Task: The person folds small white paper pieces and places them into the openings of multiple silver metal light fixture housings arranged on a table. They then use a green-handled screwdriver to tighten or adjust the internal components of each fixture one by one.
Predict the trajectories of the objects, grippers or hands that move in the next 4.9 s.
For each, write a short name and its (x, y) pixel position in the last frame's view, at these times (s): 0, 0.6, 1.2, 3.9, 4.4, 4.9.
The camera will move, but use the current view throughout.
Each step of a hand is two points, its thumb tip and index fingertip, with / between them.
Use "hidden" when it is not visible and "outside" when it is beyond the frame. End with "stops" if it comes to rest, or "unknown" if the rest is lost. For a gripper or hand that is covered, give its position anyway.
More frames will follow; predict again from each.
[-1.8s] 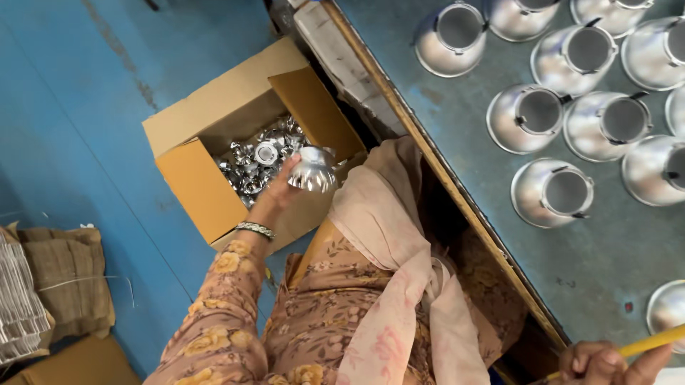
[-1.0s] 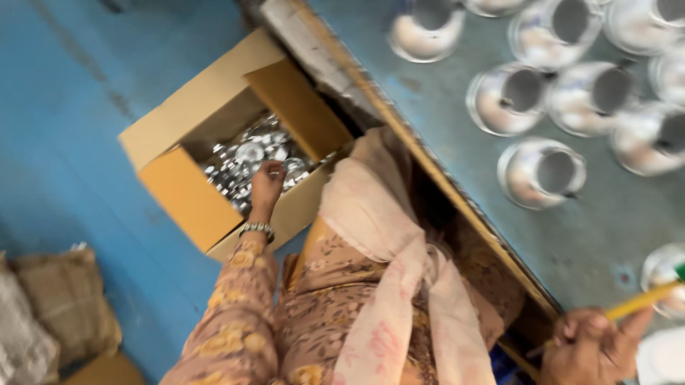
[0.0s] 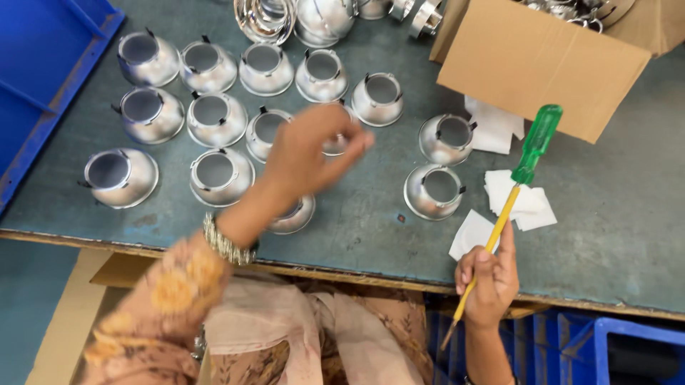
green-handled screwdriver with yellow shaft: (512, 201) (491, 196) (490, 183) hidden (527, 184) (514, 187)
ribbed chrome reflector: (424, 16) outside outside (411, 121) stops
ribbed chrome reflector: hidden hidden hidden outside (423, 51) (352, 166)
ribbed chrome reflector: hidden hidden hidden outside (471, 51) (391, 104)
left hand: (363, 142)/(349, 141) (429, 12)/outside outside outside (406, 97)/(482, 12) (334, 191)/(396, 139)
right hand: (483, 251)/(503, 215) (462, 247)/(485, 223) (463, 235)/(484, 208) unknown

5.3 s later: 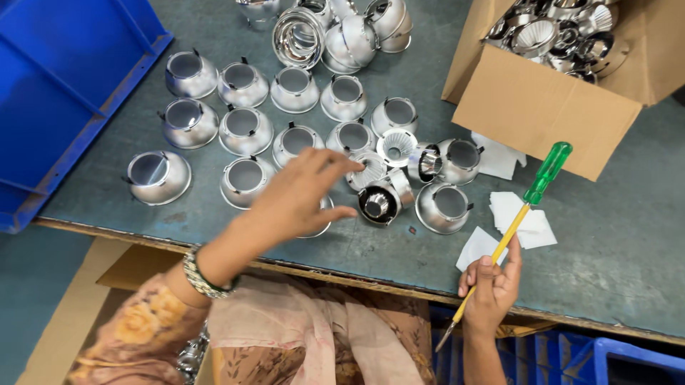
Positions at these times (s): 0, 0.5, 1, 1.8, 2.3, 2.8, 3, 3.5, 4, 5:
green-handled screwdriver with yellow shaft: (516, 222) (528, 228) (398, 209) (388, 207) (385, 208) (389, 208) (390, 208) (389, 211) (389, 214) (393, 243)
ribbed chrome reflector: (378, 203) (368, 200) (277, 187) (310, 224) (318, 230) (315, 225) (317, 225) (318, 228) (321, 231) (329, 232)
silver metal fixture housing: (312, 219) (312, 219) (312, 219) (319, 237) (326, 238) (323, 237) (326, 236) (326, 239) (327, 243) (343, 241)
left hand: (349, 222)/(364, 167) (357, 223)/(372, 181) (279, 201)/(272, 163) (318, 264)/(305, 193) (325, 260)/(329, 197) (325, 273)/(320, 183) (330, 272)/(321, 182) (327, 257)/(329, 202) (329, 263)/(335, 210) (348, 257)/(326, 202)
right hand: (485, 257)/(510, 234) (485, 259)/(509, 239) (383, 250)/(381, 232) (370, 246)/(373, 230) (370, 250)/(374, 231) (371, 250)/(376, 232) (370, 249)/(376, 232) (371, 252)/(376, 235) (370, 256)/(376, 239) (395, 291)/(400, 258)

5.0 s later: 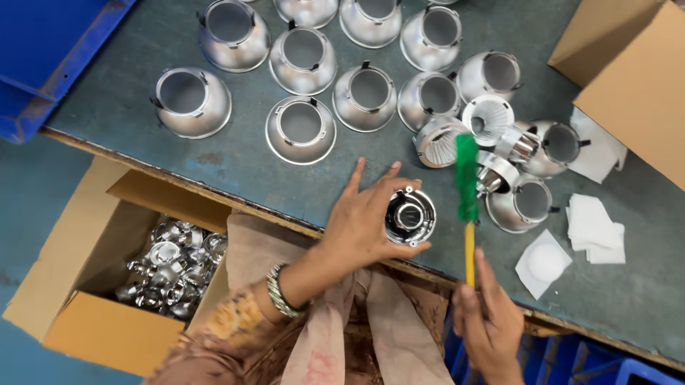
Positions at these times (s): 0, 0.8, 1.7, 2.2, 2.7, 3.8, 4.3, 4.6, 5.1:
green-handled screwdriver with yellow shaft: (470, 235) (463, 274) (471, 278) (483, 274) (552, 294) (455, 254) (497, 302) (495, 314) (467, 282)
ribbed chrome reflector: (409, 216) (420, 221) (403, 187) (426, 197) (424, 202) (398, 212) (416, 220) stops
silver metal fixture housing: (407, 218) (417, 224) (405, 204) (410, 204) (411, 206) (396, 214) (412, 223) stops
left hand: (425, 248)/(413, 181) (435, 249)/(422, 188) (414, 236)/(413, 155) (420, 247)/(405, 160) (424, 239)/(417, 172) (420, 257)/(396, 174) (436, 262)/(410, 185) stops
right hand: (464, 288)/(476, 254) (484, 328)/(495, 306) (466, 333)/(477, 300) (481, 337)/(496, 303) (505, 327)/(525, 298) (454, 314)/(465, 276) (474, 351)/(491, 318) (469, 351)/(488, 322) (457, 339)/(474, 304)

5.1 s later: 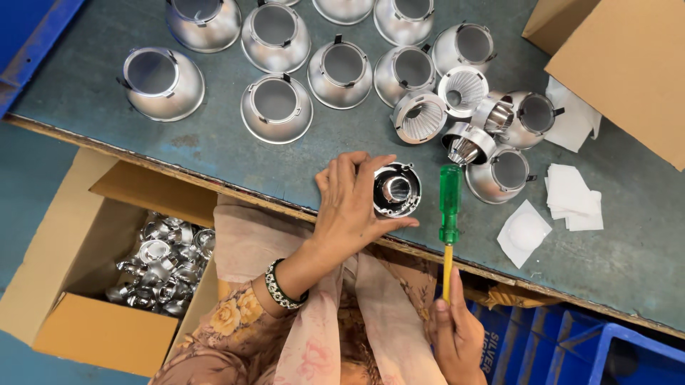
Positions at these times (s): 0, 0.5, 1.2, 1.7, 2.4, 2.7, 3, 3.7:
green-handled screwdriver with yellow shaft: (448, 252) (420, 221) (420, 210) (436, 225) (460, 287) (444, 288) (436, 276) (410, 279)
ribbed chrome reflector: (396, 189) (364, 158) (372, 163) (374, 162) (387, 168) stops
silver metal fixture housing: (393, 192) (357, 168) (360, 168) (369, 170) (382, 174) stops
left hand: (415, 228)/(388, 154) (380, 202)/(344, 117) (375, 202)/(358, 127) (385, 212)/(360, 122) (393, 210)/(378, 134) (395, 209)/(377, 134) (395, 208)/(377, 133) (391, 203)/(372, 133)
right hand: (440, 308)/(455, 273) (430, 279)/(436, 242) (440, 267)/(450, 230) (435, 279)/(445, 244) (451, 319)/(459, 294) (436, 315)/(441, 295) (432, 310)/(441, 286) (415, 302)/(424, 277)

